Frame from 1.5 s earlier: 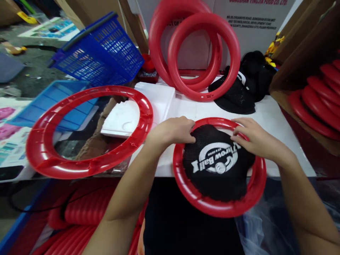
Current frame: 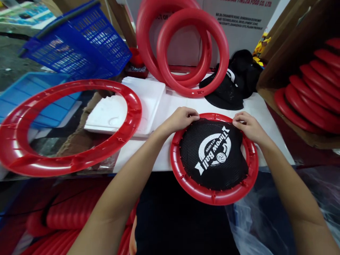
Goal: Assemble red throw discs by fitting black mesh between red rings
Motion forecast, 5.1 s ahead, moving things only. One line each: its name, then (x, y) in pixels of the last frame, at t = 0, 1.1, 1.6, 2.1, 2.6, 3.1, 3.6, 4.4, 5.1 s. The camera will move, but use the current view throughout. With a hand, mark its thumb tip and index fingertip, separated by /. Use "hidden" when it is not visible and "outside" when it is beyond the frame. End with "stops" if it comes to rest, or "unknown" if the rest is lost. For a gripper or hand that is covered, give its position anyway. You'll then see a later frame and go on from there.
red plastic ring with pegs: (215, 159) (214, 160) (214, 162) (216, 161) (217, 162) (217, 162) (218, 167) (215, 167) (214, 166)
black Throw Ball mesh: (214, 154) (213, 156) (214, 157) (216, 156) (216, 157) (217, 159) (216, 161) (214, 160) (212, 159)
left hand: (199, 118)/(199, 120) (205, 122)/(208, 121) (207, 128)/(208, 127) (206, 118)/(207, 120) (205, 121)/(206, 119) (208, 129)/(209, 127) (206, 123)/(207, 124) (207, 121)/(210, 122) (210, 119)/(214, 114)
right hand: (233, 122)/(234, 125) (229, 126)/(231, 127) (228, 121)/(228, 123) (228, 122)/(227, 124) (221, 128)/(216, 127) (220, 131)/(213, 128) (222, 122)/(222, 125) stops

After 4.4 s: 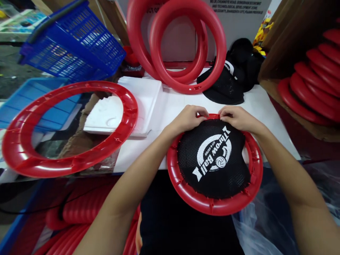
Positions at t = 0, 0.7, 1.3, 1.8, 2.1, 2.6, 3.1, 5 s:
red plastic ring with pegs: (215, 164) (213, 164) (206, 164) (203, 148) (208, 169) (211, 172) (210, 168) (210, 149)
black Throw Ball mesh: (213, 158) (212, 157) (207, 158) (204, 144) (210, 164) (211, 166) (211, 162) (213, 145)
left hand: (205, 118)/(209, 119) (208, 116)/(212, 110) (202, 121)/(199, 120) (212, 131)/(212, 118) (211, 135)/(208, 128) (208, 124)/(208, 124) (207, 121)/(209, 122) (221, 150)/(224, 131)
right hand: (221, 119)/(221, 122) (220, 118)/(219, 122) (240, 120)/(234, 119) (239, 135)/(233, 131) (221, 134)/(218, 132) (226, 125)/(226, 127) (225, 125)/(225, 128) outside

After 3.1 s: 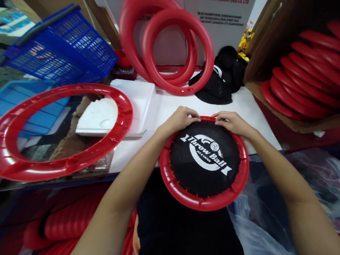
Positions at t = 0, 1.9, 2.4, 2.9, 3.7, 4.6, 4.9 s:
red plastic ring with pegs: (205, 163) (203, 145) (204, 146) (207, 146) (205, 161) (199, 166) (200, 164)
black Throw Ball mesh: (205, 157) (206, 142) (204, 142) (206, 147) (205, 150) (200, 149) (200, 150)
smooth red plastic ring: hidden outside outside (225, 113) hidden (198, 159) (203, 157)
left hand: (200, 120)/(201, 121) (213, 145)/(216, 128) (196, 195)/(201, 200) (195, 178)/(196, 164) (210, 197)/(202, 171) (207, 206)/(198, 179) (207, 206)/(197, 179)
right hand: (216, 122)/(216, 125) outside outside (248, 160)/(233, 152) unknown

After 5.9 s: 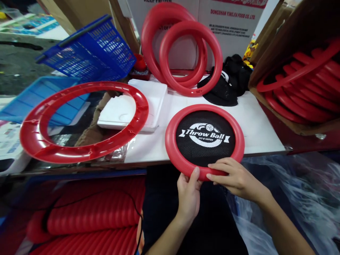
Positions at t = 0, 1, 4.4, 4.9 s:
red plastic ring with pegs: (205, 143) (200, 140) (187, 78) (198, 102)
black Throw Ball mesh: (205, 137) (202, 139) (187, 86) (196, 107)
smooth red plastic ring: (205, 141) (200, 138) (185, 73) (197, 97)
left hand: (197, 168)/(197, 167) (194, 170)/(190, 177) (106, 79)/(139, 96) (120, 117)/(138, 97)
right hand: (219, 179)/(207, 177) (231, 161)/(228, 160) (249, 60)/(227, 76) (266, 106)/(241, 100)

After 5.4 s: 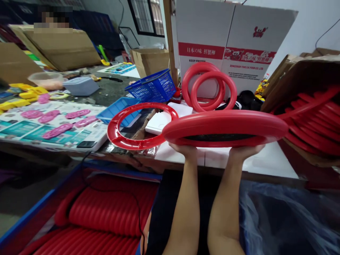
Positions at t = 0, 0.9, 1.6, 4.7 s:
red plastic ring with pegs: (225, 131) (237, 198) (184, 214) outside
black Throw Ball mesh: (223, 137) (232, 183) hidden outside
smooth red plastic ring: (225, 127) (237, 197) (183, 208) outside
right hand: (263, 141)/(257, 122) (246, 136)/(223, 133) (206, 211)/(193, 195) outside

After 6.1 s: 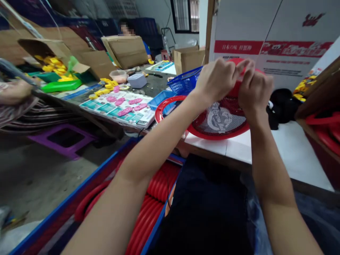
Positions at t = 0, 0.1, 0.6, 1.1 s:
red plastic ring with pegs: (220, 103) (227, 104) (238, 140) (246, 122)
black Throw Ball mesh: (222, 116) (225, 116) (241, 134) hidden
smooth red plastic ring: (220, 101) (227, 102) (238, 138) (246, 119)
right hand: (240, 91)/(233, 98) (254, 86)/(243, 98) (249, 155)/(249, 137) (253, 126)/(263, 110)

